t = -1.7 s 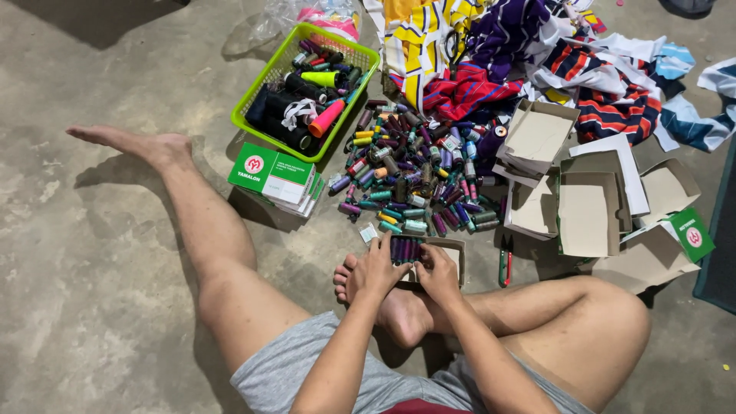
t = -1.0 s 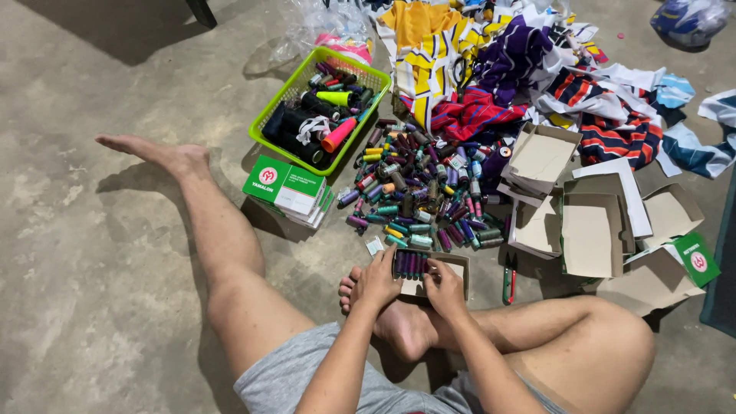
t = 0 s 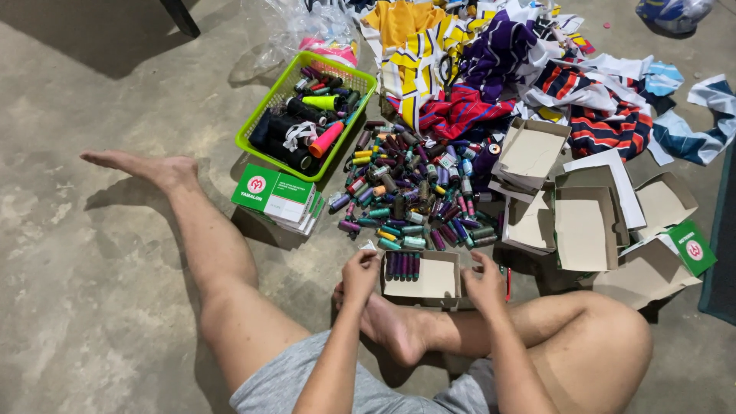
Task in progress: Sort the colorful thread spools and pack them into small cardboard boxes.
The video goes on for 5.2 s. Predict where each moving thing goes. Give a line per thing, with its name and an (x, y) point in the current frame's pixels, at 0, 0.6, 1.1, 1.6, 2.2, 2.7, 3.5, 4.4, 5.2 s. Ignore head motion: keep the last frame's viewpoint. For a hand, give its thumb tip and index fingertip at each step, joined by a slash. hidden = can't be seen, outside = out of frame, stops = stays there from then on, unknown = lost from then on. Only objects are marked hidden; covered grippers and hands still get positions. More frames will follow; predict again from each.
purple thread spool with teal core: (437, 239) (437, 239) (437, 239) (447, 243) (424, 283) (444, 293) (464, 274) (456, 288) (470, 332)
red and black thread snips: (507, 283) (507, 283) (507, 283) (507, 283) (507, 283) (507, 283) (507, 283) (507, 283) (499, 263)
left hand: (378, 259)/(378, 254) (361, 232)/(352, 219) (435, 243)/(438, 235) (445, 249)/(441, 236) (419, 288)/(416, 272) (432, 297)/(429, 271) (445, 176)/(450, 185) (471, 295)/(476, 272) (472, 338)/(483, 324)
right hand: (463, 270)/(471, 254) (475, 264)/(477, 257) (474, 269)/(474, 263) (484, 268)/(483, 262) (432, 288)/(425, 283) (460, 293)/(450, 282) (475, 275)/(474, 267) (470, 292)/(465, 287) (486, 283)/(514, 272)

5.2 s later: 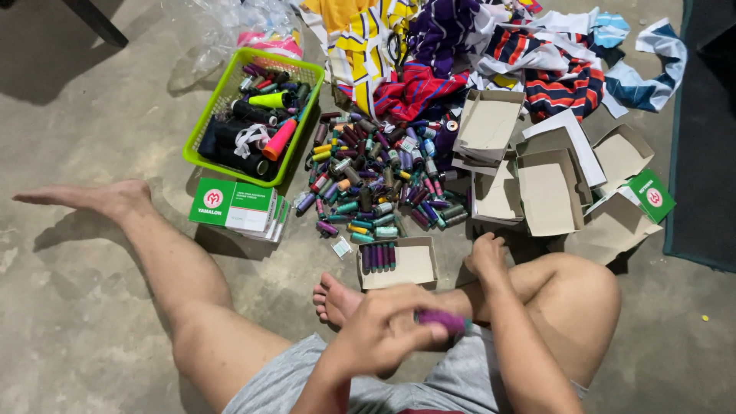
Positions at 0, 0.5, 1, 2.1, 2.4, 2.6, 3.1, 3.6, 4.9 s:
purple thread spool with teal core: (442, 322) (435, 269) (469, 296) (432, 303) (382, 296) (404, 305) (373, 260) (372, 253) (403, 245)
red and black thread snips: (475, 236) (464, 240) hidden hidden (468, 187) (455, 112) (504, 186) (512, 207) (469, 275)
left hand: (445, 328)/(454, 311) (437, 277)/(448, 271) (462, 291)/(476, 284) (419, 303)/(438, 292) (379, 304)/(393, 272) (405, 313)/(404, 280) (368, 246)/(371, 260) (363, 232)/(369, 256) (390, 248)/(402, 245)
right hand: (465, 258)/(490, 242) (469, 236)/(475, 240) (442, 264)/(435, 234) (403, 255)/(402, 236) (439, 201)/(453, 217) (425, 127)/(449, 142) (509, 198)/(510, 160) (505, 219)/(516, 210) (431, 271)/(428, 275)

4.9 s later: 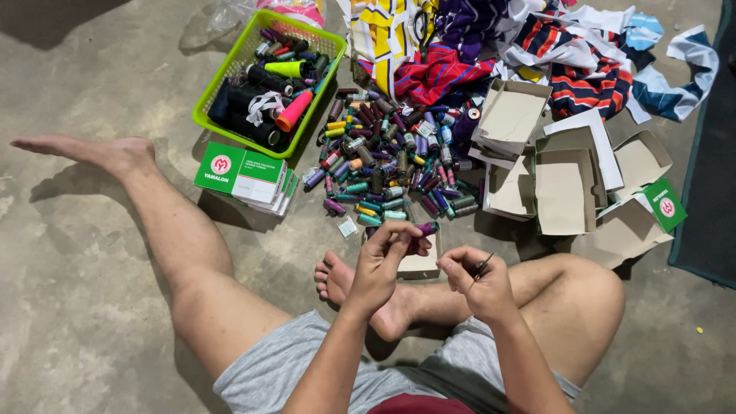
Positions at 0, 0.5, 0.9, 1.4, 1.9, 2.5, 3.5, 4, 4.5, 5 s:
purple thread spool with teal core: (421, 231) (420, 229) (427, 239) (434, 243) (433, 242) (515, 225) (433, 250) (430, 250) (449, 241) (460, 239)
red and black thread snips: (481, 268) (474, 283) (476, 264) (458, 258) (482, 268) (550, 245) (467, 259) (472, 262) (489, 258) (499, 263)
left hand: (407, 233)/(420, 231) (430, 244)/(425, 234) (441, 257)/(437, 225) (443, 267)/(442, 230) (443, 273)/(443, 229) (444, 236)/(451, 220) (432, 250)/(434, 243) (419, 266)/(421, 237) (409, 235)/(410, 230) (437, 209)/(436, 164)
right hand: (443, 260)/(440, 264) (441, 275)/(442, 270) (465, 266)/(468, 252) (457, 266)/(462, 247) (463, 265)/(458, 243) (525, 228)/(523, 227) (428, 258)/(426, 242) (435, 254)/(433, 239) (456, 247)/(455, 232) (465, 245)/(468, 231)

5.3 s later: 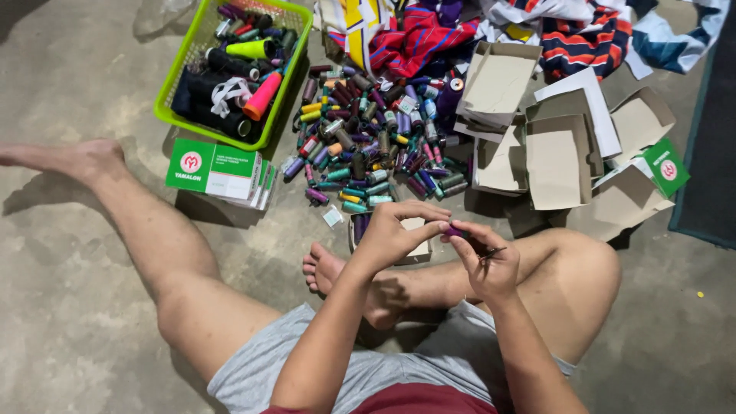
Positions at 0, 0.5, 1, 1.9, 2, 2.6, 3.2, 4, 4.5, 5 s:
purple thread spool with teal core: (452, 230) (443, 228) (445, 227) (436, 245) (444, 247) (434, 254) (434, 259) (424, 253) (429, 261) (435, 262)
red and black thread snips: (490, 254) (487, 254) (477, 257) (485, 267) (482, 268) (481, 283) (476, 293) (485, 287) (469, 281) (476, 280)
left hand: (445, 222)/(449, 216) (430, 215)/(432, 201) (432, 221)/(430, 222) (437, 254)/(439, 238) (439, 252)/(443, 245) (399, 238)/(396, 241) (431, 263)/(433, 257) (427, 272)/(425, 265) (430, 278)/(431, 275) (433, 279)/(435, 278)
right hand: (447, 235)/(450, 221) (444, 234)/(447, 221) (446, 232)/(448, 217) (443, 247)/(444, 236) (441, 248)/(443, 239) (433, 257)/(435, 250) (440, 262)/(430, 261) (442, 266)/(448, 249) (470, 294)/(480, 281) (478, 296)/(486, 265)

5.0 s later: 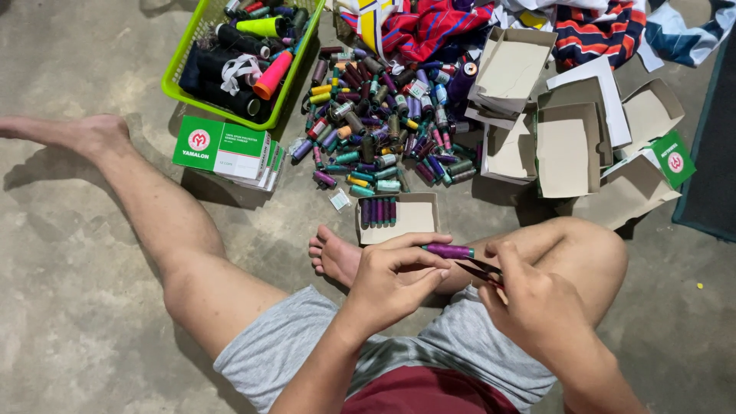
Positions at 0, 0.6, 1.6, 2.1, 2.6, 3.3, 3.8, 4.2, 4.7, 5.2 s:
purple thread spool with teal core: (449, 251) (455, 255) (457, 265) (451, 255) (444, 248) (458, 218) (419, 223) (405, 212) (397, 222) (397, 222)
red and black thread snips: (484, 271) (473, 270) (468, 270) (505, 258) (502, 244) (505, 230) (425, 205) (424, 206) (418, 225) (441, 230)
left hand: (445, 267)/(448, 266) (449, 282)/(449, 277) (452, 279)/(459, 276) (442, 271)/(451, 269) (444, 262)/(449, 264) (412, 268)/(415, 265) (395, 246)/(396, 242) (395, 244)/(396, 240) (393, 242)/(393, 237) (392, 260)/(390, 232)
right hand: (486, 288)/(495, 256) (483, 282)/(468, 226) (476, 284)/(473, 247) (486, 266)/(469, 236) (456, 243)/(456, 235) (464, 221)/(475, 205) (421, 224)/(425, 213) (417, 213)/(424, 211) (400, 228)/(402, 229) (423, 230)/(425, 230)

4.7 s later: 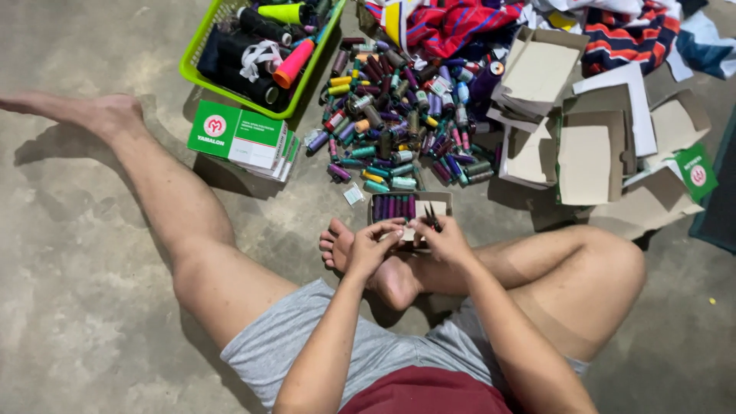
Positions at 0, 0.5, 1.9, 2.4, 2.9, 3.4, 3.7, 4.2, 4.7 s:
purple thread spool with teal core: (411, 207) (411, 207) (411, 207) (411, 207) (411, 207) (411, 207) (411, 207) (413, 244) (430, 227)
red and black thread snips: (432, 220) (454, 227) (487, 238) (487, 238) (487, 238) (487, 238) (487, 238) (487, 238) hidden
small cardboard box with purple spools: (411, 217) (411, 217) (411, 217) (411, 217) (411, 217) (411, 217) (411, 217) (411, 250) (413, 236)
left hand: (404, 235)/(404, 231) (402, 254)/(402, 226) (414, 272)/(414, 270) (424, 321)/(422, 317) (452, 372)/(452, 371) (455, 314)/(454, 309) (412, 258)/(411, 253) (383, 240)/(369, 235) (379, 224)/(374, 224)
right hand: (412, 222)/(413, 223) (434, 226)/(435, 226) (441, 324)/(442, 301) (431, 324)/(431, 301) (469, 322)/(470, 306) (417, 290)/(414, 269) (410, 280)/(411, 275) (451, 243)/(459, 242) (452, 231)/(458, 222)

